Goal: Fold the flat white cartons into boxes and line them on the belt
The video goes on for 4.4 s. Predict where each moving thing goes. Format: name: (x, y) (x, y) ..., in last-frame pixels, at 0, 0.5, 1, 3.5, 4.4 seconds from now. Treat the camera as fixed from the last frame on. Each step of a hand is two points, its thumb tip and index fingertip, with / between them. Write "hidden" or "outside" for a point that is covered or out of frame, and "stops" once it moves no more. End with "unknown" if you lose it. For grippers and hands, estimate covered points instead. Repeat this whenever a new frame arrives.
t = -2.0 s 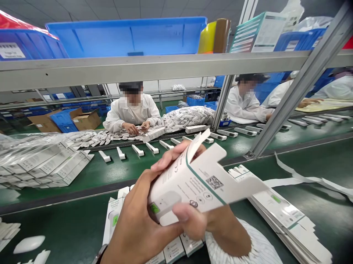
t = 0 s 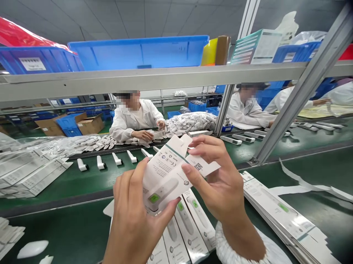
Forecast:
white thermometer carton: (164, 178) (160, 177) (171, 178) (175, 233) (137, 177)
left hand: (169, 190)/(149, 159) (162, 184)/(149, 160) (164, 190)/(153, 168) (164, 257)/(170, 205) (148, 187)/(161, 170)
right hand: (184, 166)/(191, 154) (187, 166)/(181, 153) (195, 181)/(188, 168) (182, 219)/(154, 216) (164, 184)/(159, 152)

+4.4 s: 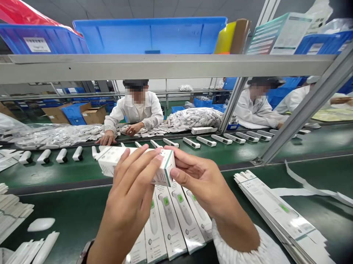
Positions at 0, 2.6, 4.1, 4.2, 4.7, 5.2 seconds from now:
white thermometer carton: (141, 164) (201, 216) stops
white thermometer carton: (273, 205) (260, 169) (195, 164) (190, 159) (169, 176) (186, 203)
right hand: (168, 174)/(164, 142) (250, 168)/(254, 160) (204, 145)/(210, 137) (200, 148)/(207, 139) (169, 197)/(165, 155) unknown

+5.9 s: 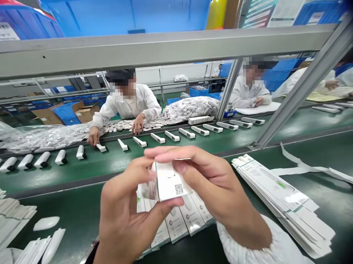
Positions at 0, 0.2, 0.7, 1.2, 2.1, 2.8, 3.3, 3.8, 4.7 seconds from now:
white thermometer carton: (165, 180) (160, 169) (146, 153) (147, 154) (73, 231) (107, 240) (112, 220) stops
white thermometer carton: (270, 186) (270, 186) (270, 186) (270, 186) (270, 186) (269, 193) (269, 189) (250, 169) (198, 172)
left hand: (180, 196)/(165, 178) (168, 179)/(148, 161) (154, 169)/(156, 145) (155, 169)/(165, 154) (125, 235)/(106, 194) (122, 256)/(123, 225) unknown
right hand: (177, 169)/(154, 162) (163, 190)/(142, 156) (168, 159)/(168, 143) (162, 161)/(164, 138) (116, 239)/(128, 232) (253, 173)/(260, 167) (256, 168)/(264, 164) unknown

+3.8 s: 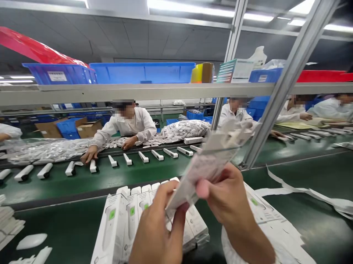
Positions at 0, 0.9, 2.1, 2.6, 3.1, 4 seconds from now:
white thermometer carton: (203, 167) (182, 178) hidden (169, 182) (174, 199) (156, 170)
left hand: (184, 202)/(186, 184) (174, 205)/(165, 185) unknown
right hand: (193, 188)/(189, 163) (179, 185)/(169, 168) unknown

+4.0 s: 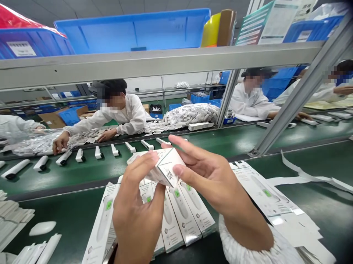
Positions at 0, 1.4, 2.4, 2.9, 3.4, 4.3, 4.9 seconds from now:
white thermometer carton: (157, 166) (166, 177) (129, 214) stops
white thermometer carton: (262, 192) (262, 192) (262, 192) (268, 201) (251, 196) (185, 174) (156, 197)
left hand: (162, 177)/(160, 160) (140, 209)/(115, 178) (66, 220)/(85, 205) unknown
right hand: (171, 171)/(168, 137) (180, 200)/(180, 168) (228, 176)/(235, 165) (253, 175)/(257, 172) unknown

